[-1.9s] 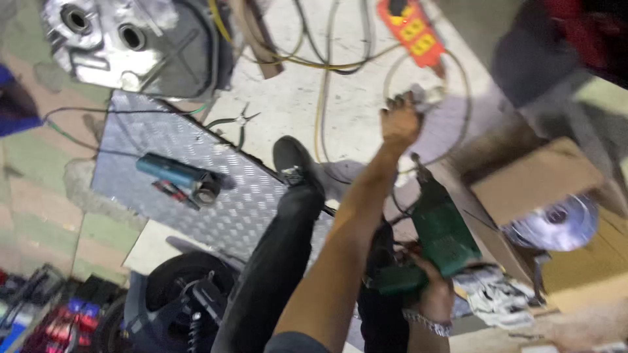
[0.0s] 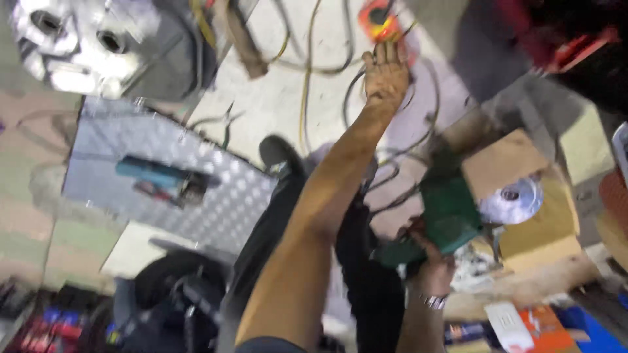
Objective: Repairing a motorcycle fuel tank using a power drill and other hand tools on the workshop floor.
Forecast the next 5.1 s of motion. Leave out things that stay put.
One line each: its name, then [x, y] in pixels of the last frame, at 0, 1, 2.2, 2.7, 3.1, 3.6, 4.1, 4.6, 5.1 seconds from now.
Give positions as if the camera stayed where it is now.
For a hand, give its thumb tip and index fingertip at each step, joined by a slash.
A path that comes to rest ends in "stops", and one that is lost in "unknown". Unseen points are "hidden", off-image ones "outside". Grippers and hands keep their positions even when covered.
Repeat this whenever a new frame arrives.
green power drill: [446, 214] [316, 221] [269, 164] [278, 163] [277, 164] [266, 168] [267, 165] [265, 166] [266, 170]
left hand: [402, 75]/[393, 55] [291, 193]/[311, 187] [261, 146]/[272, 137] [279, 147]/[286, 138] [278, 147]/[285, 139] [260, 150]/[271, 142] [265, 150]/[273, 141] stops
right hand: [417, 242]/[427, 223] [329, 275]/[336, 227] [280, 201]/[267, 153] [283, 199]/[270, 154] [279, 197]/[266, 152] [273, 199]/[258, 154] [275, 201]/[260, 154] [275, 202]/[263, 157] [275, 211]/[261, 162]

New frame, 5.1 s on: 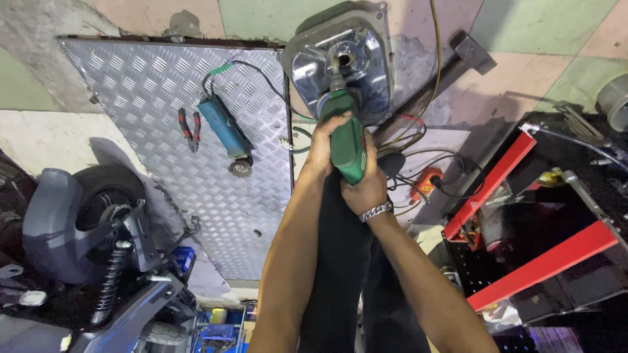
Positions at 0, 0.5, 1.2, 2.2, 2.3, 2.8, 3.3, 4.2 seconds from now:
green power drill: [344, 137] [353, 137] [369, 136] [354, 148] [360, 144] [387, 140] [389, 128] [349, 106]
left hand: [347, 120]/[345, 115] [352, 118]/[353, 111] [375, 106]/[360, 108] [347, 124]/[346, 123] [353, 127]/[354, 120] [377, 123]/[372, 120] [385, 107]/[372, 100] [340, 80]/[344, 79]
right hand: [345, 179]/[366, 133] [353, 173]/[371, 127] [372, 179]/[386, 131] [364, 186]/[370, 137] [368, 182]/[374, 135] [402, 179]/[404, 130] [400, 174]/[414, 122] [361, 141]/[359, 87]

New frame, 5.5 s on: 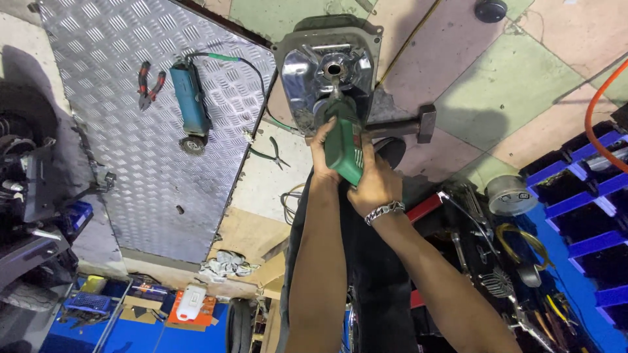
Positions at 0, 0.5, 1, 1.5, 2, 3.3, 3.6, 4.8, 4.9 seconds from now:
green power drill: [343, 142] [353, 137] [349, 142] [345, 143] [342, 142] [337, 140] [338, 140] [366, 137] [364, 141]
left hand: [333, 120]/[334, 117] [346, 112]/[348, 110] [342, 118]/[345, 117] [356, 139]/[344, 121] [331, 123]/[333, 120] [327, 123]/[332, 119] [326, 125]/[333, 119] [369, 115]/[347, 114] [366, 116]/[343, 113]
right hand: [357, 184]/[367, 140] [361, 176]/[377, 131] [358, 182]/[373, 136] [354, 188]/[367, 143] [354, 189]/[365, 145] [349, 186]/[363, 139] [353, 186]/[365, 139] [356, 182]/[373, 157] [357, 180]/[374, 157]

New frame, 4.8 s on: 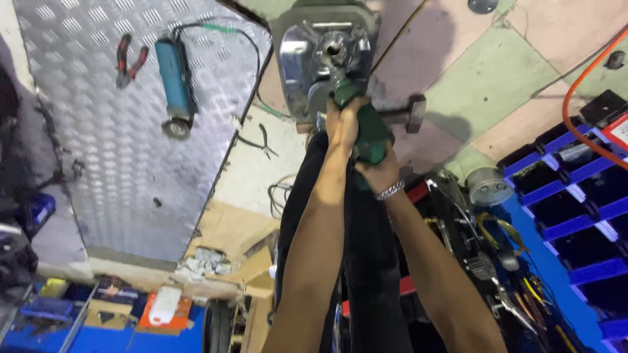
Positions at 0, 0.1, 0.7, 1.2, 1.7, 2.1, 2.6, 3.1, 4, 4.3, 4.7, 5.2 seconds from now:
green power drill: [364, 122] [362, 125] [357, 117] [358, 118] [359, 107] [356, 105] [355, 105] [358, 103] [351, 105] [348, 107] stops
left hand: [371, 96]/[345, 98] [368, 97]/[341, 97] [349, 88]/[350, 93] [352, 91]/[353, 92] [346, 80]/[347, 78] [333, 75]/[335, 76] [328, 78]/[332, 79] [329, 77]/[331, 89] [336, 79]/[330, 81] [331, 80]/[331, 79] stops
right hand: [353, 167]/[370, 142] [354, 166]/[371, 143] [362, 158]/[379, 118] [366, 158]/[377, 117] [373, 144]/[378, 96] [371, 142]/[369, 92] [372, 134]/[367, 91] [378, 139]/[379, 92] [363, 145]/[361, 93] [359, 144]/[357, 94] [360, 143]/[357, 96] [353, 149]/[355, 103]

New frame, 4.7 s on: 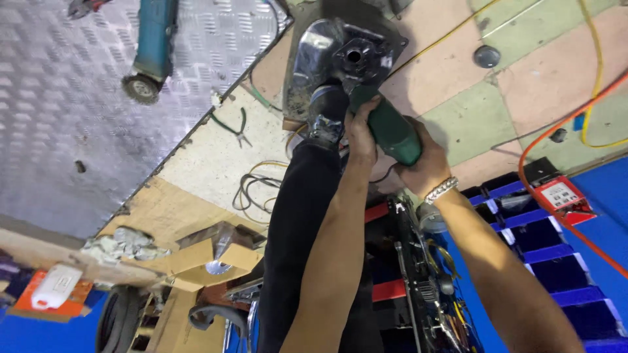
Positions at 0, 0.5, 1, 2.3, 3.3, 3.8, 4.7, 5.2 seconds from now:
green power drill: [388, 126] [388, 127] [391, 127] [384, 120] [394, 126] [383, 131] [389, 129] [425, 113]
left hand: [376, 95]/[361, 94] [383, 96]/[366, 93] [386, 97]/[376, 96] [376, 81]/[364, 85] [397, 95]/[373, 95] [380, 98]/[370, 95] [399, 93]/[360, 91] [426, 79]/[374, 90]
right hand: [394, 163]/[404, 117] [390, 167]/[404, 123] [391, 166]/[407, 120] [388, 163]/[400, 126] [393, 170]/[413, 134] [388, 165]/[406, 121] [383, 166]/[402, 136] [412, 155]/[421, 133]

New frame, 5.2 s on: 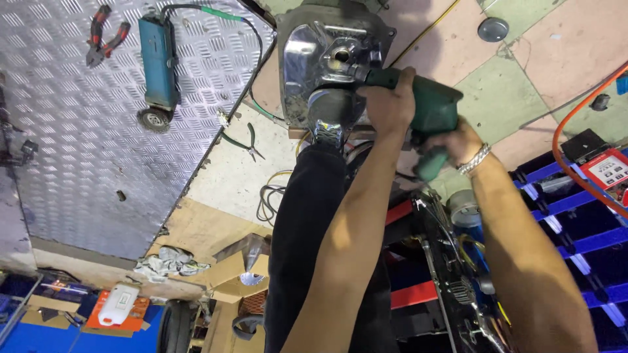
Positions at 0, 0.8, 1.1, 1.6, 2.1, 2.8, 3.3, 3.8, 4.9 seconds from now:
green power drill: [422, 103] [400, 119] [411, 127] [403, 124] [403, 123] [388, 134] [337, 130] [356, 150] [349, 131]
left hand: [410, 68]/[363, 88] [409, 90]/[359, 90] [426, 101]/[369, 96] [421, 97]/[377, 96] [418, 95]/[375, 96] [410, 109]/[365, 98] [353, 92]/[341, 91] [382, 130]/[341, 104] [370, 123]/[354, 102]
right hand: [418, 148]/[426, 124] [387, 165]/[389, 145] [394, 173]/[398, 158] [380, 172]/[390, 151] [380, 166]/[390, 152] [373, 176]/[370, 165] [337, 182]/[333, 173] [324, 188]/[327, 174] [343, 175]/[372, 133]

